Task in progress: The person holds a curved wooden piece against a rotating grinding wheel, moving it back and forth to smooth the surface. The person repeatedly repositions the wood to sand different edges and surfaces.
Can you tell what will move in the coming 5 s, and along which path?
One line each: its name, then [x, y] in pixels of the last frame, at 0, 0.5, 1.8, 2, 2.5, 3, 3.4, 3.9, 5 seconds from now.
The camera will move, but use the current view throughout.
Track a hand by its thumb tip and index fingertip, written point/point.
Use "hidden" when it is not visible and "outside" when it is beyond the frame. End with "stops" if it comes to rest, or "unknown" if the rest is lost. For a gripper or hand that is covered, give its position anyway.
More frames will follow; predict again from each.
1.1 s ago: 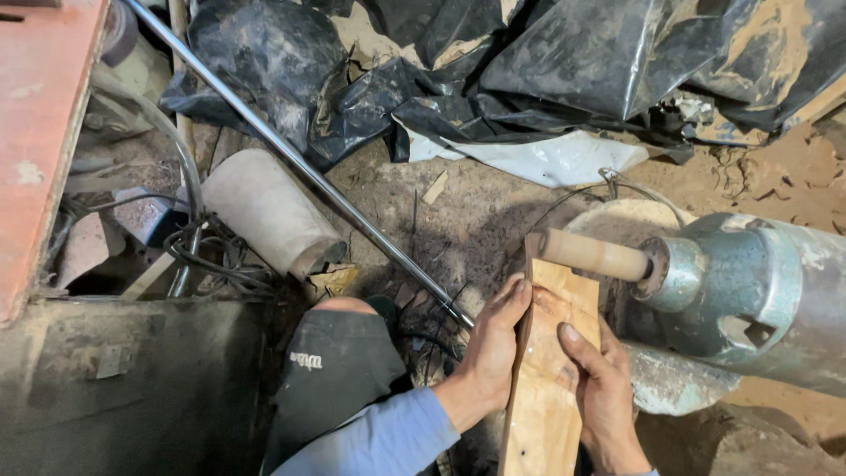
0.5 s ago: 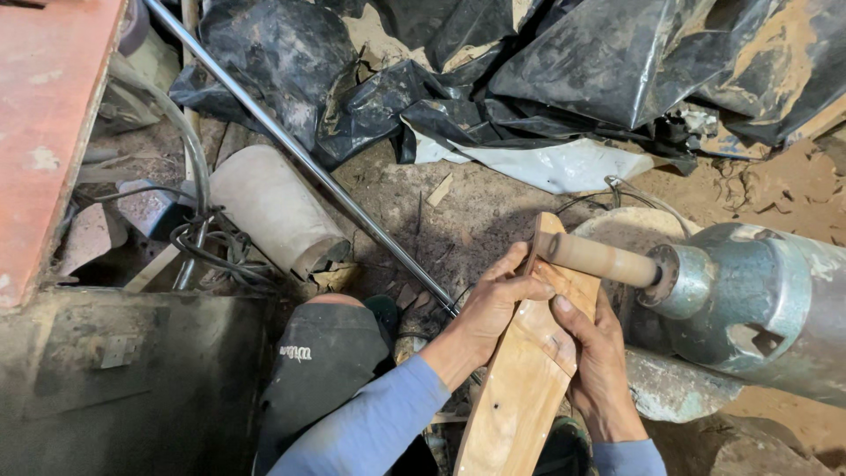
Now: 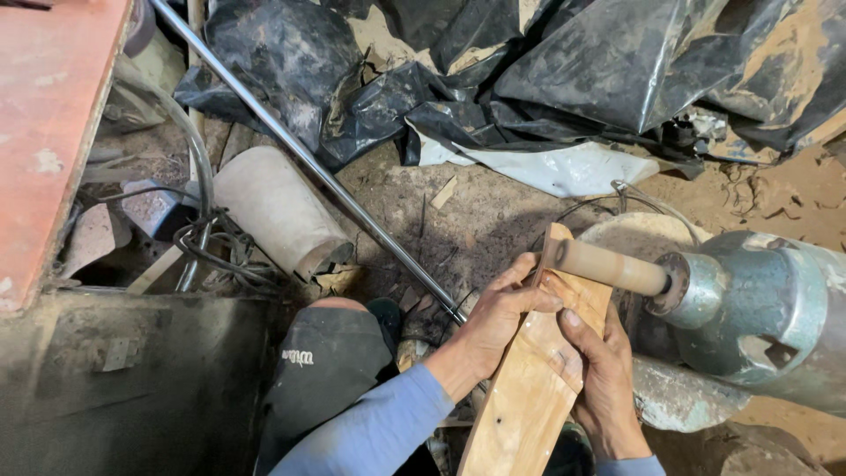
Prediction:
curved wooden piece: [538, 361] [543, 362] [559, 365] [560, 371] [552, 400] [539, 365] [540, 350] [544, 369] [549, 391]
left hand: [552, 298]/[550, 256] [559, 305]/[566, 267] [578, 300]/[586, 260] [577, 311]/[585, 258] [566, 348]/[574, 306] [554, 300]/[553, 259] [555, 288]/[559, 251] [561, 311]/[566, 276] [569, 329]/[580, 287]
right hand: [570, 313]/[570, 280] [576, 322]/[578, 287] [595, 316]/[592, 285] [595, 326]/[593, 292] [583, 363]/[576, 324] [573, 316]/[566, 281] [573, 303]/[569, 271] [578, 327]/[575, 290] [585, 346]/[582, 306]

